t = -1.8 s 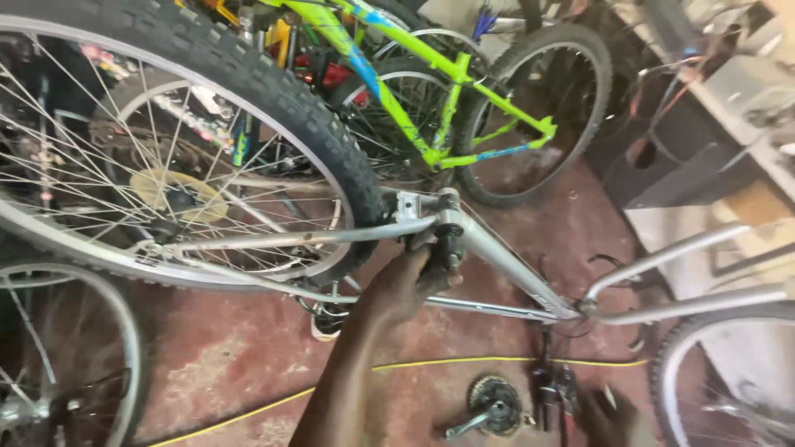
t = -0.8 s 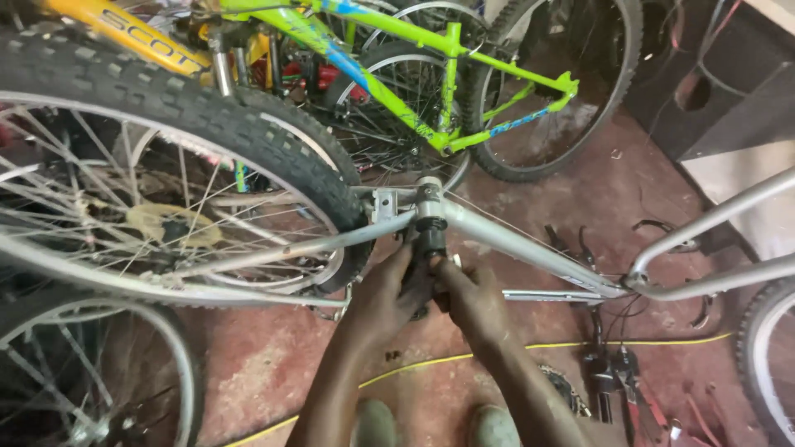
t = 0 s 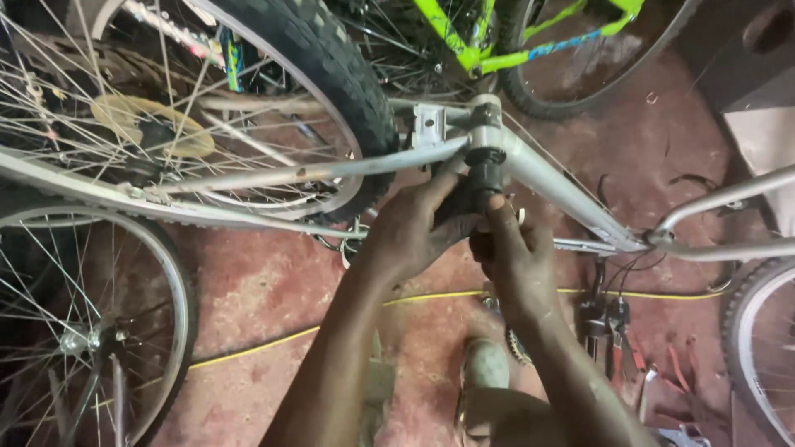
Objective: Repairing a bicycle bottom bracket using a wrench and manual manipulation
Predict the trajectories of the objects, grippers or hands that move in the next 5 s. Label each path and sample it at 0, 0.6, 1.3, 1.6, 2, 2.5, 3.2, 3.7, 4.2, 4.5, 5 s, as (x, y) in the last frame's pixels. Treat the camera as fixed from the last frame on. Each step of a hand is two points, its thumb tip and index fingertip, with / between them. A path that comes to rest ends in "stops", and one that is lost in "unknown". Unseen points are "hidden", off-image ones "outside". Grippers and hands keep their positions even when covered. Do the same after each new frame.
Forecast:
silver open-ended wrench: (519, 217) (514, 213) (512, 222) (522, 225) (514, 225) (513, 229) (517, 228) (515, 227) (515, 235) (481, 284) (481, 283)
left hand: (486, 227)/(473, 185) (477, 225)/(464, 194) (475, 228)/(461, 207) stops

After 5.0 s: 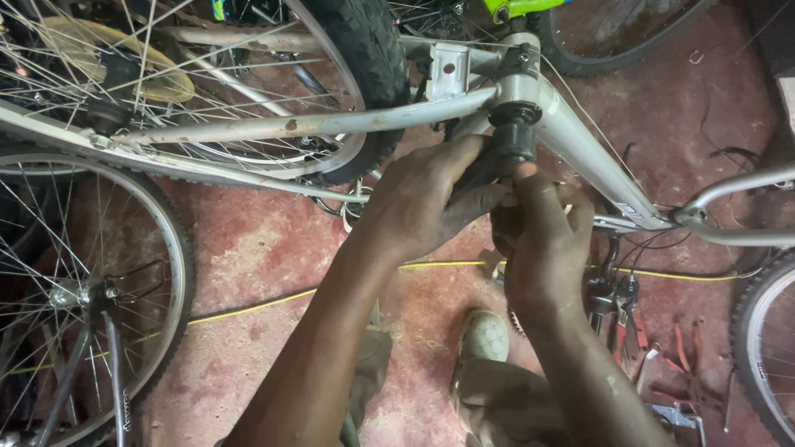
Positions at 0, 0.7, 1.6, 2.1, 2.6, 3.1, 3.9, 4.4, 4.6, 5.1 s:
silver open-ended wrench: (502, 263) (492, 266) (498, 268) (517, 241) (494, 271) (481, 267) stops
metal crank puller tool: (513, 166) (511, 172) (511, 169) (505, 167) stops
right hand: (527, 165)/(517, 208) (530, 165)/(514, 205) (522, 163)/(507, 207) (514, 167)/(508, 205) (518, 165)/(508, 201) (522, 165)/(504, 198) (509, 165)/(505, 193) (515, 159)/(505, 199) (523, 158)/(505, 198) (520, 166)/(506, 197)

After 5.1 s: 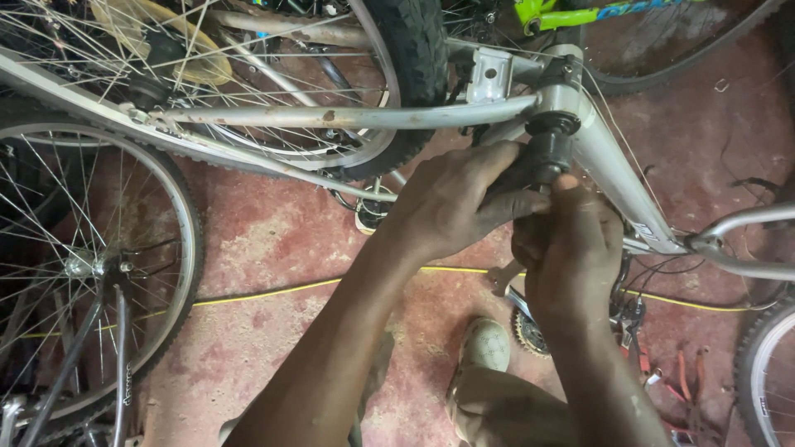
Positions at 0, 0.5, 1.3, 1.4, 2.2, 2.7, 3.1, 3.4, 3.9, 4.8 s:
silver open-ended wrench: (514, 269) (509, 272) (521, 273) (522, 277) (520, 286) (515, 281) (521, 285) (521, 282) (524, 286) (522, 274)
right hand: (569, 177)/(550, 206) (573, 173)/(549, 200) (555, 171)/(537, 209) (538, 168)/(543, 218) (559, 175)/(538, 209) (558, 174)/(535, 213) (547, 175)/(543, 217) (548, 173)/(542, 217) (563, 168)/(536, 210) (565, 168)/(548, 205)

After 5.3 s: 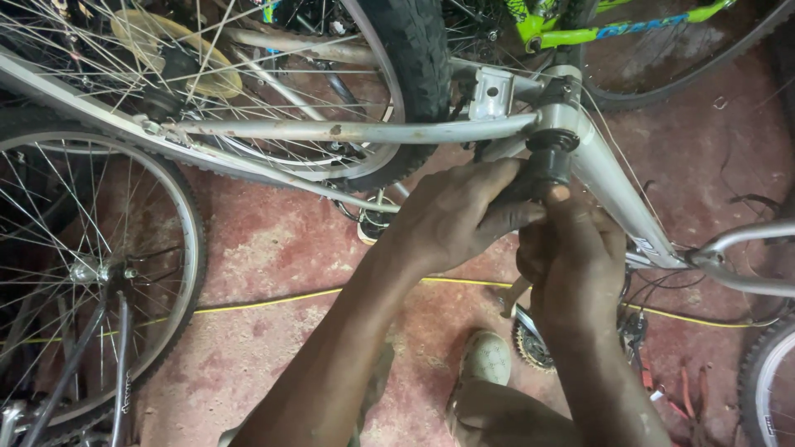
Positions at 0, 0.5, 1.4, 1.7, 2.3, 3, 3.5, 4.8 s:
silver open-ended wrench: (520, 288) (521, 293) (526, 289) (531, 296) (529, 294) (518, 288) (517, 289) (609, 257)
black crank arm: (518, 187) (516, 191) (516, 195) (514, 193) (515, 192) (514, 190) (509, 193) (529, 167)
left hand: (539, 215)/(518, 190) (536, 219)/(518, 195) (538, 223)/(511, 204) (539, 225)/(509, 205) (537, 220)/(518, 194) (542, 216)/(521, 190) (538, 224)/(517, 193) (532, 220)/(527, 157)
right hand: (559, 189)/(548, 216) (560, 191)/(543, 219) (564, 189)/(544, 223) (547, 191)/(536, 223) (552, 191)/(542, 226) (565, 188)/(546, 219) (564, 188)/(546, 210) (603, 226)/(608, 219)

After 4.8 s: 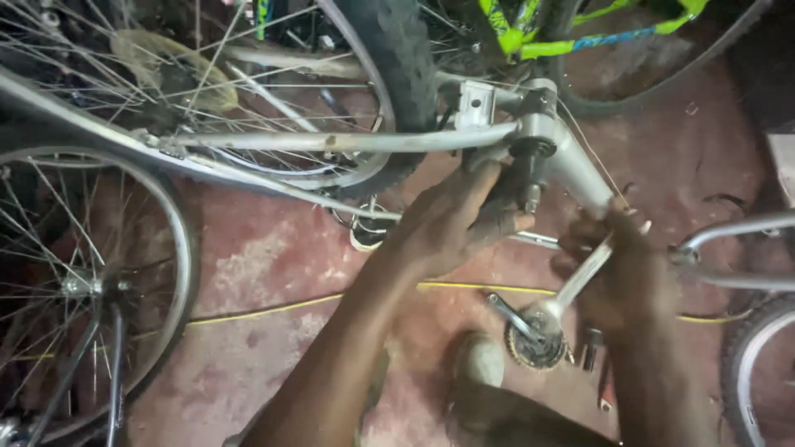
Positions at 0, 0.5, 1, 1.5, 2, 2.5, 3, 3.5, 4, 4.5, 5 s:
silver open-ended wrench: (589, 267) (590, 229) (546, 225) (544, 223) (533, 227) (620, 229) (644, 237) (549, 233) (545, 234) (631, 235) (670, 237)
metal crank puller tool: (530, 197) (530, 197) (535, 210) (540, 206) (531, 203) (538, 200) (551, 200) (543, 210) (543, 211) (537, 200) (564, 199)
left hand: (513, 235)/(506, 175) (523, 239)/(516, 176) (527, 232)/(514, 167) (536, 233)/(517, 176) (535, 230)/(511, 189) (535, 237)/(515, 169) (531, 242)/(526, 198) (543, 245)/(519, 198) (546, 244)/(526, 198) (528, 241)/(519, 170) (519, 236)/(523, 178)
right hand: (582, 238)/(586, 231) (584, 251)/(576, 223) (553, 248)/(547, 223) (541, 241)/(536, 227) (526, 238)/(508, 237) (570, 246)/(557, 222) (560, 235)/(554, 225) (536, 252)/(528, 243) (532, 251)/(521, 253) (561, 239)/(559, 221) (562, 235)/(564, 230)

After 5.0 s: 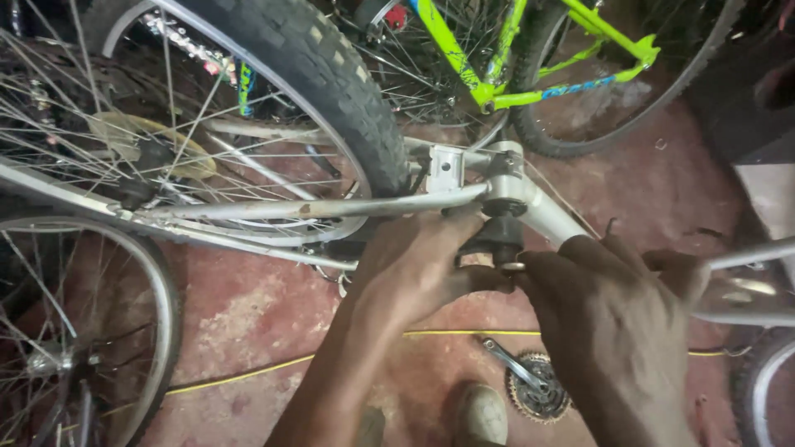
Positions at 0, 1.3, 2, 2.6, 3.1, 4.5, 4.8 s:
silver open-ended wrench: (621, 278) (610, 281) (499, 274) (600, 282) (603, 284) (593, 273) (604, 281)
left hand: (481, 281)/(480, 223) (480, 277)/(491, 220) (499, 275)/(481, 230) (488, 292)/(496, 228) (485, 275)/(482, 233) (487, 286)/(486, 228) (482, 278)/(488, 222)
right hand: (521, 279)/(524, 272) (517, 286)/(520, 272) (490, 280)/(468, 268) (529, 285)/(527, 269) (516, 280)/(513, 272) (537, 285)/(530, 256) (516, 279)/(525, 267)

